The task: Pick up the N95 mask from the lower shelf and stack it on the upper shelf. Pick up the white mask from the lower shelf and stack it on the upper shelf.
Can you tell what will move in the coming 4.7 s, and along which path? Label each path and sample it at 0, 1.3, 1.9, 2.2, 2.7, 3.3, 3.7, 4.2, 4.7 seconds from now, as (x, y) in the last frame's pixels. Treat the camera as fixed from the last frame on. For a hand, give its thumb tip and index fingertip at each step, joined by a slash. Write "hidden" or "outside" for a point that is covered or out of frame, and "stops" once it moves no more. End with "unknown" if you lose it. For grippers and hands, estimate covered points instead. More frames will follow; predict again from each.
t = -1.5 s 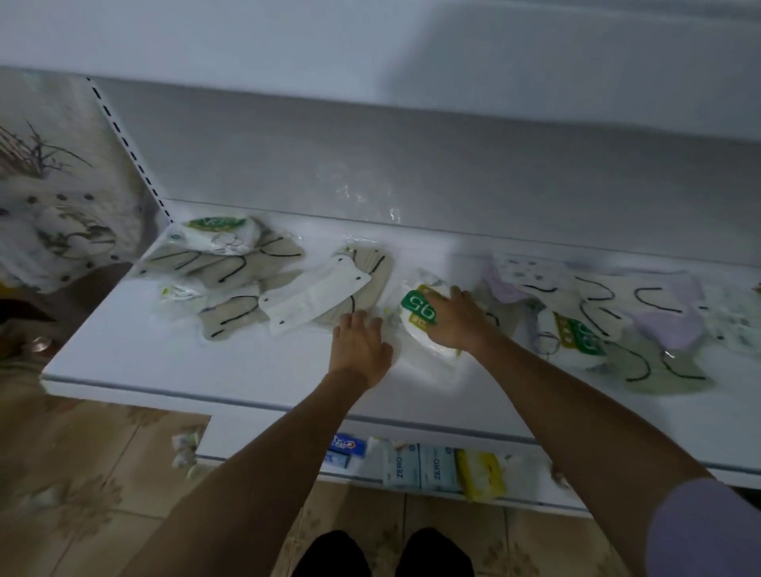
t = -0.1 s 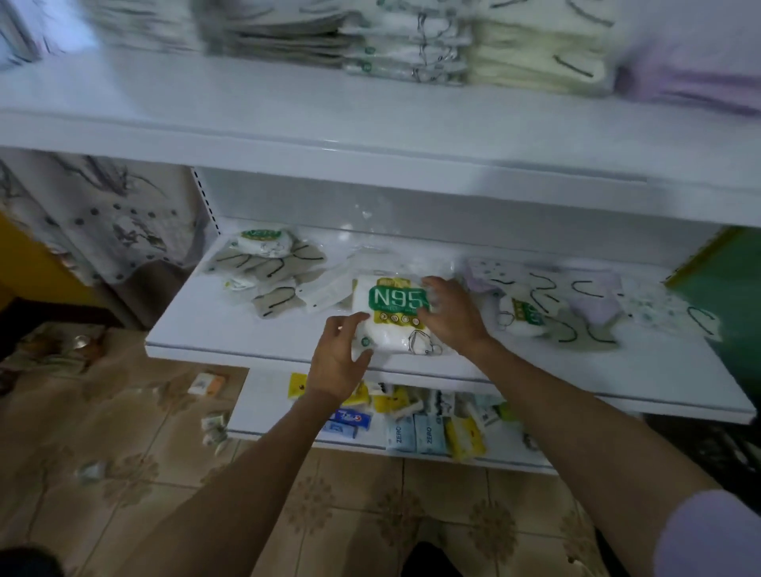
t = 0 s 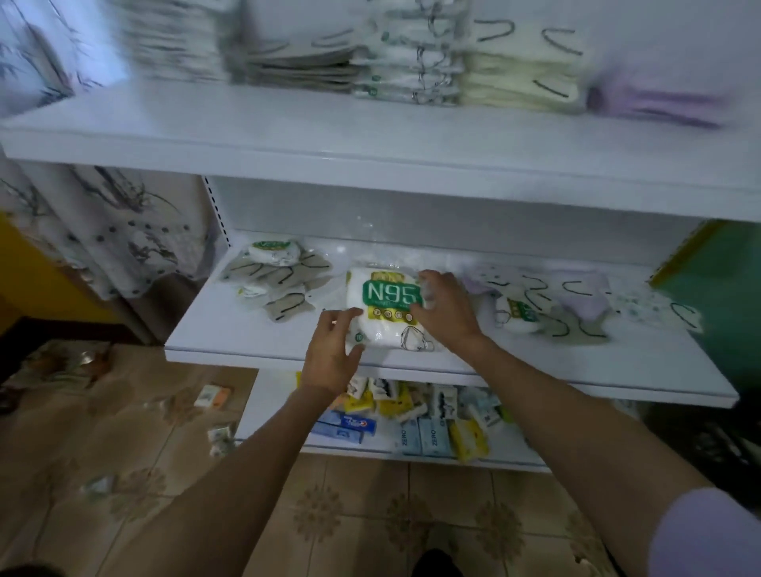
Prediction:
N95 mask pack: (390, 309) outside outside outside outside stops
left hand: (360, 344)/(359, 311) outside outside outside outside (442, 289)/(431, 246) (558, 412)/(548, 377) (531, 375)/(520, 352) (515, 333)/(504, 314)
right hand: (411, 304)/(418, 276) outside outside outside outside (574, 226)/(606, 177) (660, 361)/(670, 331) (611, 354)/(626, 329) (572, 314)/(585, 297)

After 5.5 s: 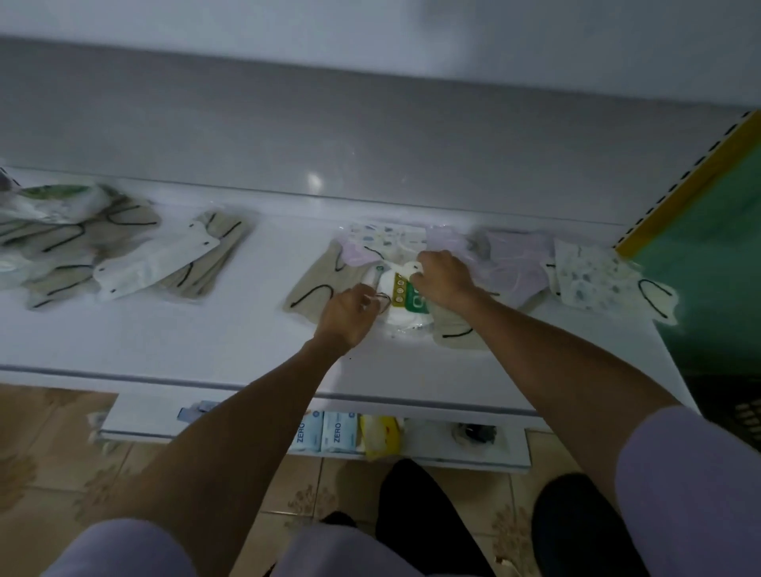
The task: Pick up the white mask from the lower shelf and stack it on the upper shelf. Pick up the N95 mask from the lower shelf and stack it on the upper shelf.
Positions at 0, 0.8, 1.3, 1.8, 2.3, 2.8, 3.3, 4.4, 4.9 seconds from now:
cream mask pack with black loops: (408, 264) (375, 313) (322, 299) (312, 291) (300, 318) (102, 304) outside outside outside
left hand: (378, 298)/(373, 295) (369, 323)/(350, 309) (291, 300)/(259, 276) (250, 313)/(235, 324) (225, 348)/(223, 345) outside unknown
right hand: (417, 272)/(422, 271) (404, 298)/(406, 292) (357, 281)/(360, 274) (369, 282)/(368, 282) (369, 309)/(368, 297) (206, 256)/(198, 223) unknown

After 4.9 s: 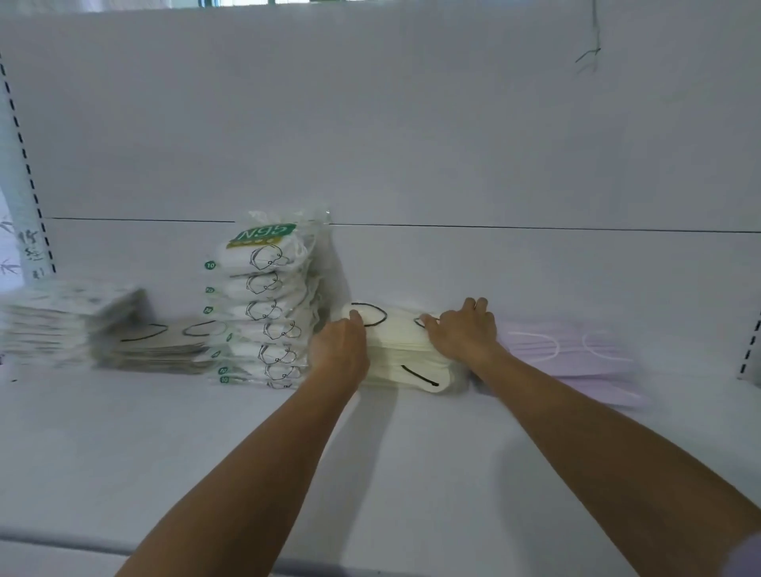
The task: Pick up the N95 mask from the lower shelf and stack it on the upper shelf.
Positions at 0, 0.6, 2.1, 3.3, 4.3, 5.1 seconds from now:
N95 mask pack: (147, 532) (147, 532) (147, 532) (130, 540) outside outside
left hand: (344, 340)/(347, 311) (370, 431)/(373, 393) outside (86, 557)/(90, 556) outside outside
right hand: (427, 309)/(448, 321) (490, 402)/(499, 376) outside (130, 551)/(143, 554) outside outside/(156, 496)

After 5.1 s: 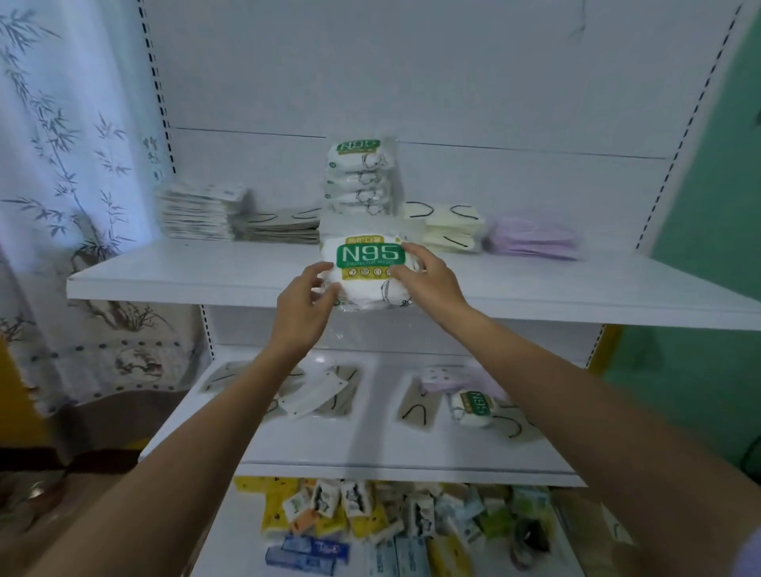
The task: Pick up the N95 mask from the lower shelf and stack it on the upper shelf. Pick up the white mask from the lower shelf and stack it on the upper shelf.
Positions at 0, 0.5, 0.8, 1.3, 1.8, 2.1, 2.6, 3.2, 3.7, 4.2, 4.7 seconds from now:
N95 mask pack: (369, 269) (359, 243) (354, 255) stops
white patterned mask pack: (572, 392) (572, 392) (572, 392) (572, 392) (572, 392) (572, 392) (572, 392) (572, 392) (577, 390) (534, 409) (543, 415)
second cream mask pack with black loops: (613, 401) (613, 401) (613, 401) (613, 401) (613, 401) (613, 401) (613, 401) (613, 401) (620, 399) (572, 392) (583, 430)
left hand: (337, 281)/(329, 260) (342, 263)/(333, 234) (339, 263)/(331, 249) (340, 267)/(340, 240) (476, 336)/(482, 319) (550, 426)/(554, 407) (551, 414)/(546, 400) (563, 407)/(550, 400) (554, 414)/(542, 403) (538, 413)/(516, 402) (541, 413)/(517, 391)
right hand: (393, 264)/(400, 241) (374, 236)/(384, 222) (364, 248)/(373, 246) (398, 245)/(411, 231) (559, 341)/(568, 322) (641, 432)/(654, 404) (627, 425)/(637, 410) (609, 413)/(608, 399) (571, 405)/(571, 393) (552, 423)/(546, 401) (551, 409)/(553, 399)

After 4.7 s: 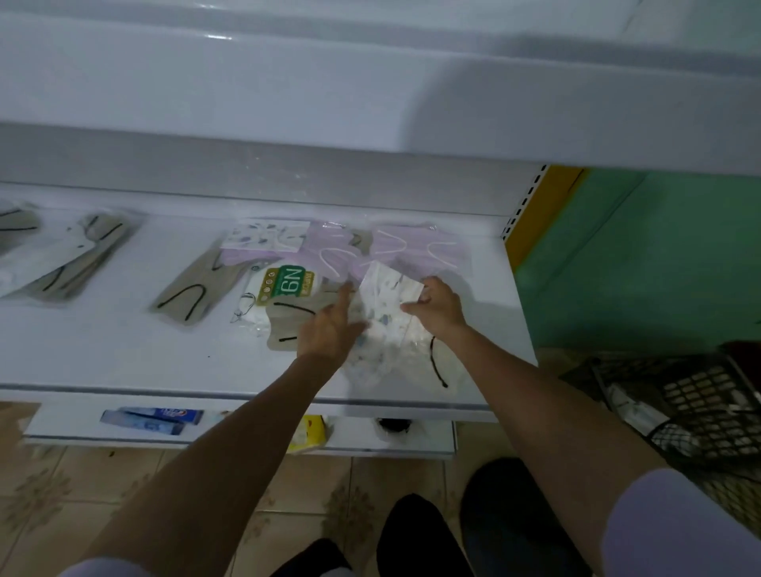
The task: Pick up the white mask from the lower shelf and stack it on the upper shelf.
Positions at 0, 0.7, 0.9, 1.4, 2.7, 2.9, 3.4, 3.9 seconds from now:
white patterned mask pack: (386, 312) (384, 286) (375, 310) (346, 310) hidden hidden hidden outside
left hand: (369, 315)/(344, 276) (318, 285)/(324, 278) (313, 282)/(311, 271) (291, 328)/(276, 315) unknown
right hand: (400, 304)/(416, 285) (419, 294)/(427, 277) (418, 330)/(418, 325) (403, 313)/(404, 292) unknown

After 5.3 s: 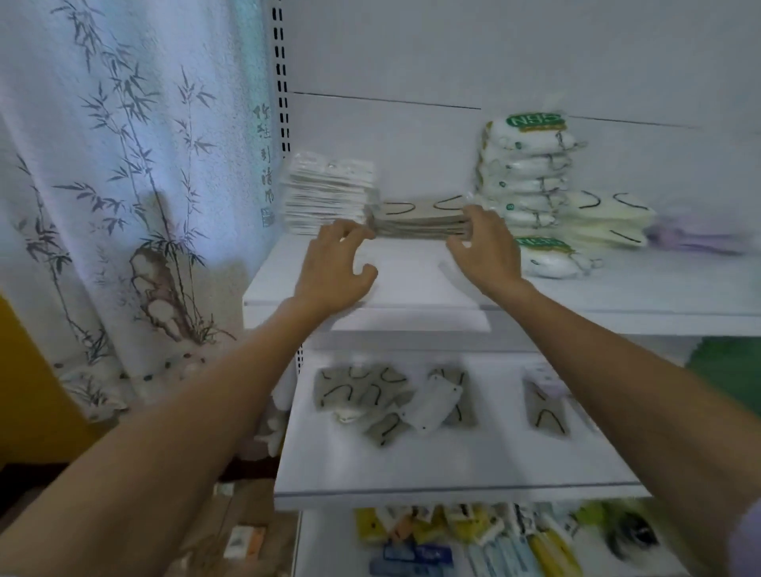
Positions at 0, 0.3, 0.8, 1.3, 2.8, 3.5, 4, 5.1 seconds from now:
grey-white mask pack with black loops: (353, 394) (353, 394) (353, 394) (353, 394) (368, 425) (358, 451) (368, 451) (465, 425)
left hand: (368, 265)/(368, 240) (366, 362)/(362, 340) (325, 453)/(319, 437) (304, 411)/(299, 402) (354, 419)/(326, 411) (331, 451)/(308, 420) (336, 455)/(324, 446) (407, 439)/(397, 422)
right hand: (453, 235)/(463, 210) (483, 312)/(488, 301) (448, 391)/(441, 373) (388, 407)/(395, 396) (390, 440)/(385, 425) (388, 451)/(384, 434) (416, 444)/(419, 415) (555, 461)/(540, 410)

